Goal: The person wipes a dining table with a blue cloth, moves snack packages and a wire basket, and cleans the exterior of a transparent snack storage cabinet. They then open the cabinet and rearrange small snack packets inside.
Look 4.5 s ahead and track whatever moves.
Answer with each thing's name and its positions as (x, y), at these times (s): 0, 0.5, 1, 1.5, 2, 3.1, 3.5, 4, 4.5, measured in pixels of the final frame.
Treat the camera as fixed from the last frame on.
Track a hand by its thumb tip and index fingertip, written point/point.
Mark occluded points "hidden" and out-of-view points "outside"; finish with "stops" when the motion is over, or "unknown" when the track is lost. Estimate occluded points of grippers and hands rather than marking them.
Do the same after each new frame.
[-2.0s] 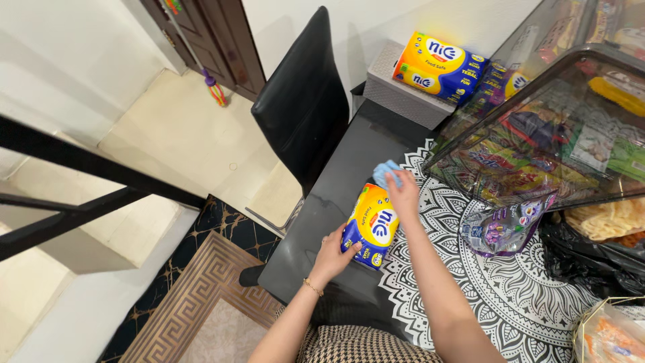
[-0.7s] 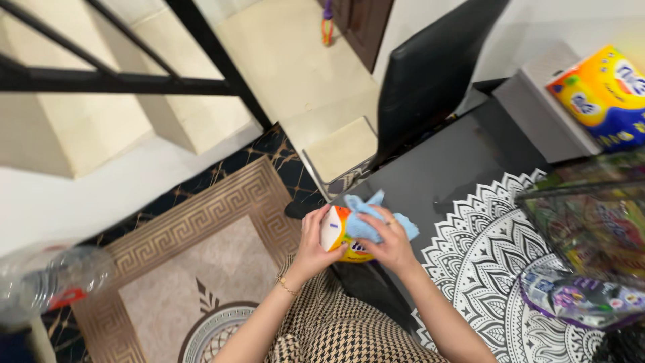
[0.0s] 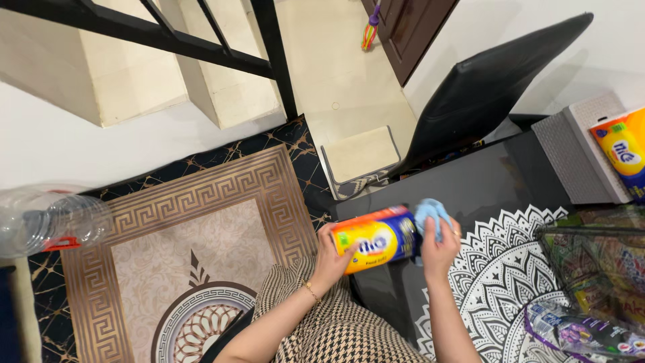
blue cloth: (430, 217) (404, 202) (360, 230) (418, 218) (476, 214) (481, 223) (486, 173) (440, 173) (507, 142)
yellow and blue tissue pack: (375, 240) (364, 227) (373, 218) (367, 225) (444, 162) outside stops
left hand: (355, 246)/(333, 225) (349, 232)/(331, 225) (349, 236)/(332, 222) (350, 233)/(324, 223) (415, 160)/(407, 151) (631, 135)/(607, 98) (424, 212)/(420, 185) (419, 210)/(412, 184) (419, 209)/(410, 182)
right hand: (426, 219)/(430, 215) (391, 210)/(397, 201) (346, 250)/(346, 238) (419, 212)/(424, 208) (473, 218)/(480, 215) (478, 225)/(483, 221) (482, 180)/(490, 172) (435, 186)/(441, 174) (502, 143)/(514, 137)

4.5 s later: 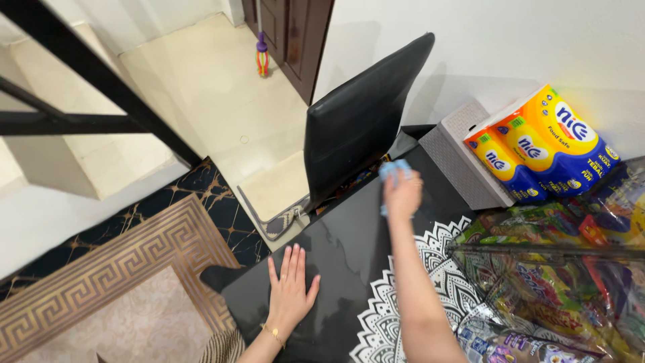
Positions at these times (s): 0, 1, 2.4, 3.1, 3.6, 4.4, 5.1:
blue cloth: (394, 173) (363, 283) (352, 333) (319, 244) (278, 299) outside (284, 298)
left hand: (317, 277)/(299, 250) (274, 292)/(250, 273) (279, 264)/(269, 252) (285, 273)/(266, 257) (256, 290)/(240, 272) stops
right hand: (390, 175)/(399, 166) (358, 292)/(364, 282) (346, 352)/(353, 336) (312, 246)/(320, 219) (282, 310)/(271, 297) outside (277, 312)/(274, 300)

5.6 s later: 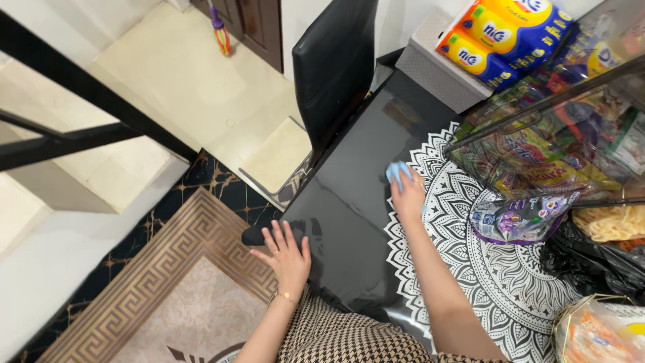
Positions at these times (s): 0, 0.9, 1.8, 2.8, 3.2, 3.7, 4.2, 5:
blue cloth: (398, 173) (437, 186) (483, 318) (448, 251) (490, 263) (488, 261) (490, 265) (495, 269)
purple Rinso detergent pouch: (519, 218) (519, 218) (533, 214) (398, 265) (413, 260) (427, 246) (438, 172) (470, 128)
left hand: (304, 239)/(283, 222) (370, 271)/(364, 240) (535, 237)/(534, 216) (381, 288)/(388, 285) (387, 282)/(390, 280) (422, 256)/(409, 259) (446, 149)/(437, 151) (431, 177)/(423, 155)
right hand: (394, 181)/(400, 171) (436, 189)/(443, 181) (496, 333)/(504, 326) (443, 267)/(441, 255) (490, 272)/(499, 263) (488, 269)/(496, 261) (490, 268)/(498, 260) (495, 266)/(507, 261)

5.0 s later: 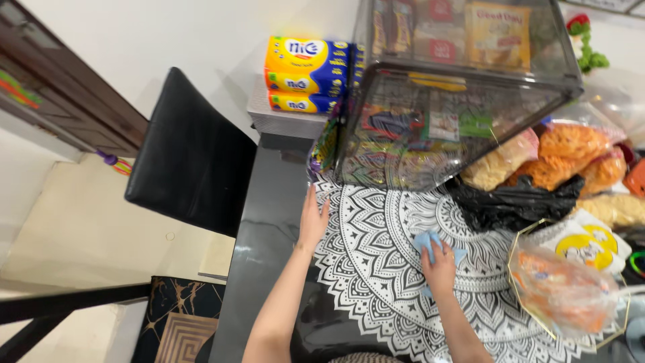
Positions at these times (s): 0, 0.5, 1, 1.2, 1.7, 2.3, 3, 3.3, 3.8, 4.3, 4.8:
blue cloth: (435, 248) (384, 283) (410, 265) (380, 329) (468, 320) (408, 311) stops
gold wire basket with bagged food: (566, 282) (566, 282) (566, 282) (566, 282) (566, 282) (595, 313) (397, 272) (348, 267) (342, 266) (344, 261) (285, 236)
left hand: (326, 201)/(312, 186) (347, 278)/(338, 257) (346, 285)/(340, 263) (345, 285)/(339, 264) (427, 294)/(420, 271) (527, 301)/(525, 291) (352, 297)/(343, 282) (308, 297)/(306, 287) (315, 295)/(311, 281) (320, 291)/(313, 272) (249, 259)/(252, 249)
right hand: (423, 250)/(431, 240) (372, 311)/(367, 296) (394, 273)/(394, 256) (371, 361)/(366, 344) (454, 337)/(458, 321) outside (432, 273)/(428, 260) (387, 264)/(383, 248) (386, 259)/(383, 242) (391, 252)/(380, 245) (326, 243)/(329, 231)

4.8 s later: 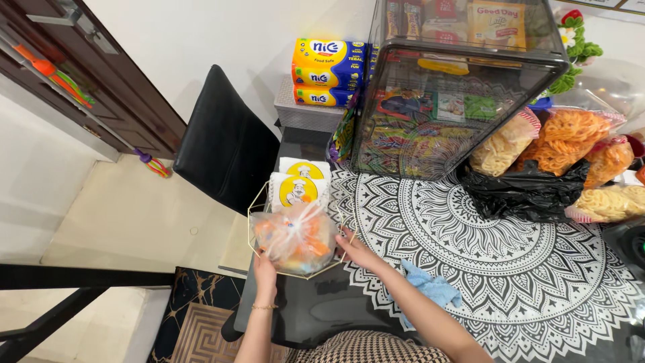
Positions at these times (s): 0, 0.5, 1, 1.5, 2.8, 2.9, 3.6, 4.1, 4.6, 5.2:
blue cloth: (430, 288) (430, 288) (430, 288) (430, 288) (430, 288) (430, 288) (412, 282) (399, 278) (363, 267) (388, 232)
purple Rinso detergent pouch: (343, 139) (343, 139) (345, 126) (337, 121) (343, 37) (340, 34) outside outside (349, 20) (349, 20)
gold wire basket with bagged food: (299, 228) (299, 207) (301, 200) (296, 199) (296, 163) stops
left hand: (265, 251)/(267, 243) (267, 233)/(271, 227) (269, 226)/(273, 221) (269, 228)/(274, 226) (264, 184)/(242, 178) (280, 163)/(259, 151) (345, 20)/(307, 11) (341, 46)/(291, 18) (333, 268)/(322, 248) (361, 277)/(349, 256)
right hand: (338, 236)/(340, 227) (345, 166)/(354, 152) (326, 141)/(347, 139) (336, 123)/(341, 125) outside outside (367, 167)/(370, 141) (408, 261)/(412, 246) (339, 285)/(341, 270) (402, 256)/(405, 228)

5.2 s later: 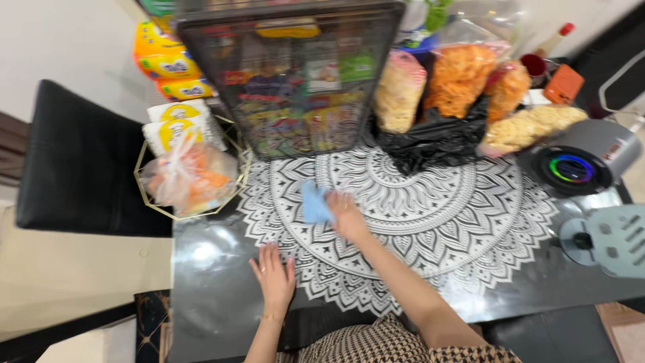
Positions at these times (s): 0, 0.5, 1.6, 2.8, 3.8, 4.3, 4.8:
blue cloth: (317, 204) (461, 210) (461, 217) (413, 172) (464, 211) (515, 149) (620, 204)
black plastic bag: (431, 141) (431, 141) (388, 269) (403, 276) stops
bag of pale yellow crackers: (399, 93) (399, 93) (379, 185) (357, 208) (399, 185) (407, 185) (446, 179)
bag of orange crackers: (459, 79) (459, 79) (418, 196) (451, 202) stops
bag of pale yellow crackers: (531, 129) (531, 129) (531, 129) (531, 129) (531, 129) (507, 122) (507, 154)
left hand: (290, 259)/(274, 243) (411, 155)/(403, 128) (379, 213)/(349, 182) (368, 256)/(331, 228) (393, 230)/(374, 200) (414, 228)/(380, 201) (543, 175)/(522, 125)
right hand: (336, 223)/(330, 195) (455, 230)/(465, 209) (434, 234)/(441, 211) (418, 165)/(408, 157) (457, 181)/(462, 159) (518, 141)/(520, 134) (629, 146)/(627, 146)

